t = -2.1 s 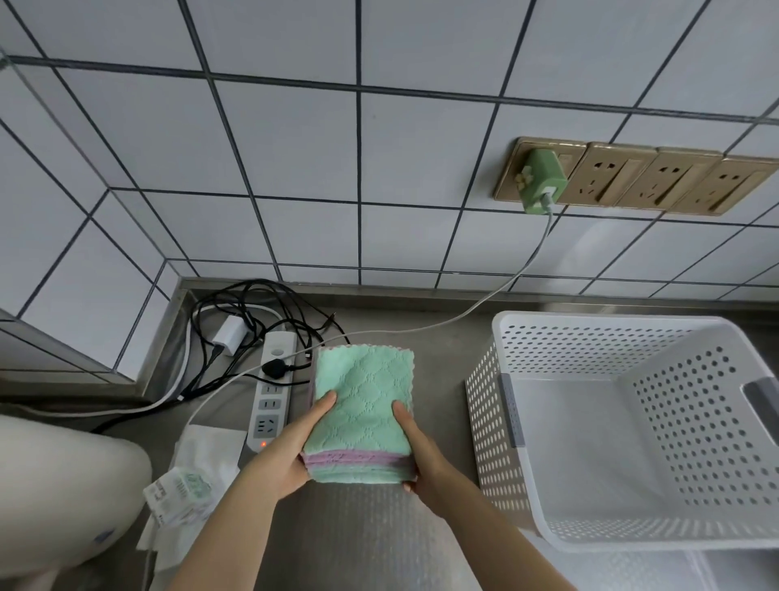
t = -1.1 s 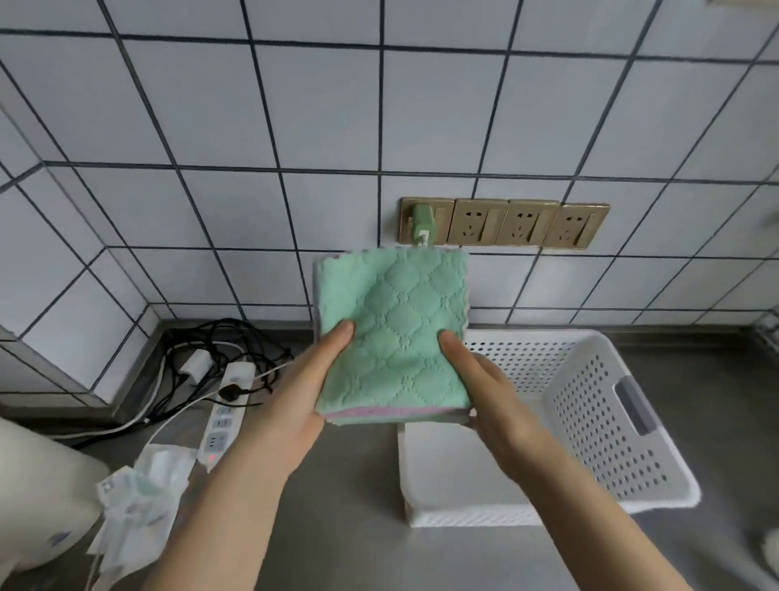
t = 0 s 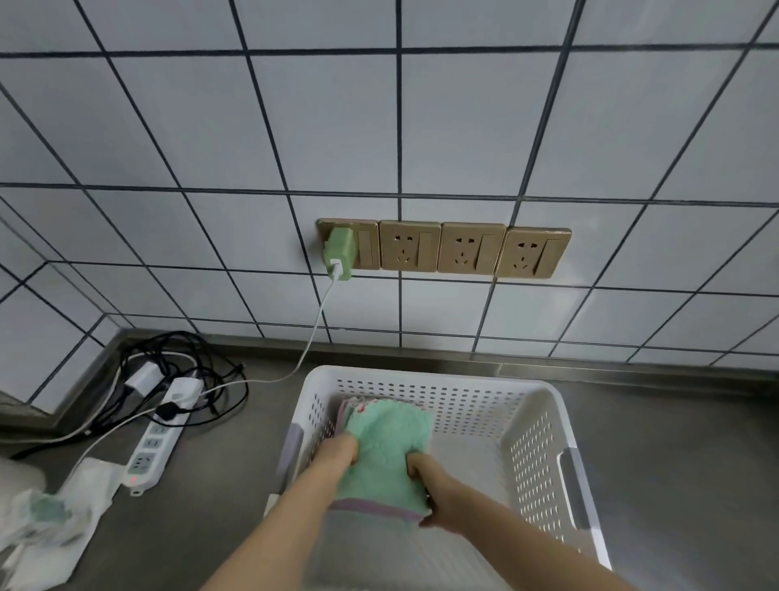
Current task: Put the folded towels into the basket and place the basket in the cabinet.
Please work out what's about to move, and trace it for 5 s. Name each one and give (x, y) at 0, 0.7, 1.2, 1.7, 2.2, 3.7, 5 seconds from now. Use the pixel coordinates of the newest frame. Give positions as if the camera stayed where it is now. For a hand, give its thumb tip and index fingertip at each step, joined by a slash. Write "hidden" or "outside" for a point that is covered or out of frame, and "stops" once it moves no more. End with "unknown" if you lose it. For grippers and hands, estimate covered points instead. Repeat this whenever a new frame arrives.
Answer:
stack of folded green and pink towels: (385, 457) (381, 460) (371, 470) (312, 525) outside hidden hidden
white perforated plastic basket: (438, 487) (438, 487) (437, 500) (389, 546) outside hidden hidden
left hand: (344, 446)/(338, 441) (379, 455)/(360, 400) (301, 472)/(283, 420) (227, 536)/(217, 574) outside unknown
right hand: (405, 475)/(399, 479) (422, 461)/(447, 440) (576, 495)/(572, 469) (533, 488)/(521, 473) (289, 520)/(280, 495) unknown

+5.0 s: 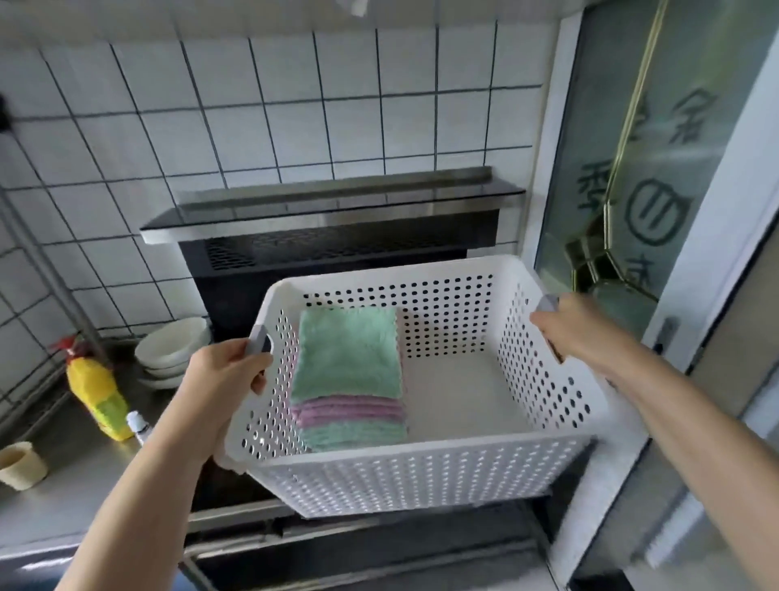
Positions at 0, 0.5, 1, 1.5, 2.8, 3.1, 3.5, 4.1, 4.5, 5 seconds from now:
stack of folded green and pink towels: (349, 372) (356, 191) (388, 83) (407, 75) (348, 33) outside outside hidden hidden hidden
white perforated plastic basket: (414, 390) (419, 225) (436, 157) (446, 148) (411, 120) (412, 58) outside outside outside outside
left hand: (267, 357)/(271, 366) (270, 147)/(275, 175) outside (324, 3)/outside outside outside outside outside outside outside
right hand: (531, 314)/(541, 328) (536, 146)/(538, 158) (576, 35)/(579, 50) (604, 25)/(606, 31) outside outside outside outside outside outside

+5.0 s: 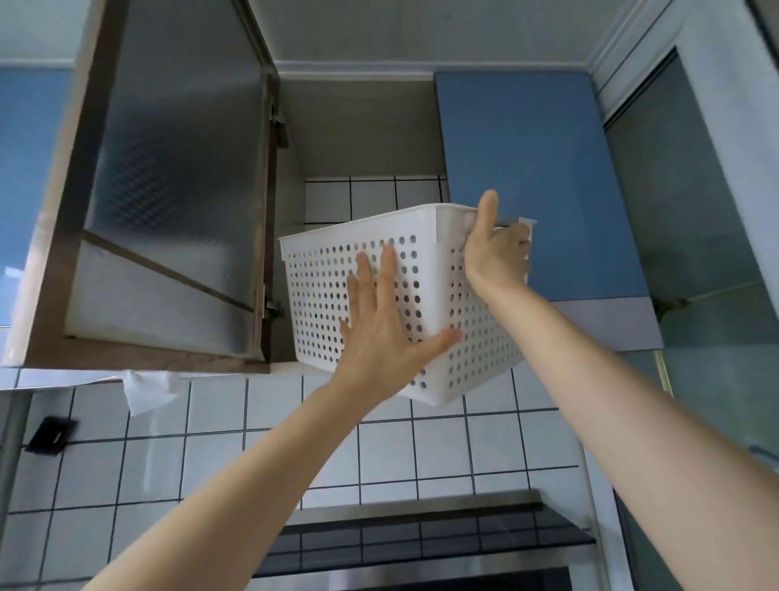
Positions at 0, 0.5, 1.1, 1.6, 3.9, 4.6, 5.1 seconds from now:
white perforated plastic basket: (408, 300) (405, 274) (351, 272) (341, 296) (326, 275) hidden hidden
blue cabinet door: (158, 189) (158, 189) (158, 189) (158, 189) (253, 192) (367, 218) (364, 235)
left hand: (461, 331)/(385, 244) (395, 286)/(350, 221) (318, 307)/(284, 274) (326, 344)/(311, 307) (237, 382)/(240, 364) (341, 398)/(365, 384) (351, 388)/(372, 374)
right hand: (496, 195)/(515, 226) (491, 263)/(503, 289) (410, 278)/(423, 294) (388, 313)/(398, 311) (230, 333)/(230, 307) (458, 360)/(470, 323) (461, 359)/(465, 334)

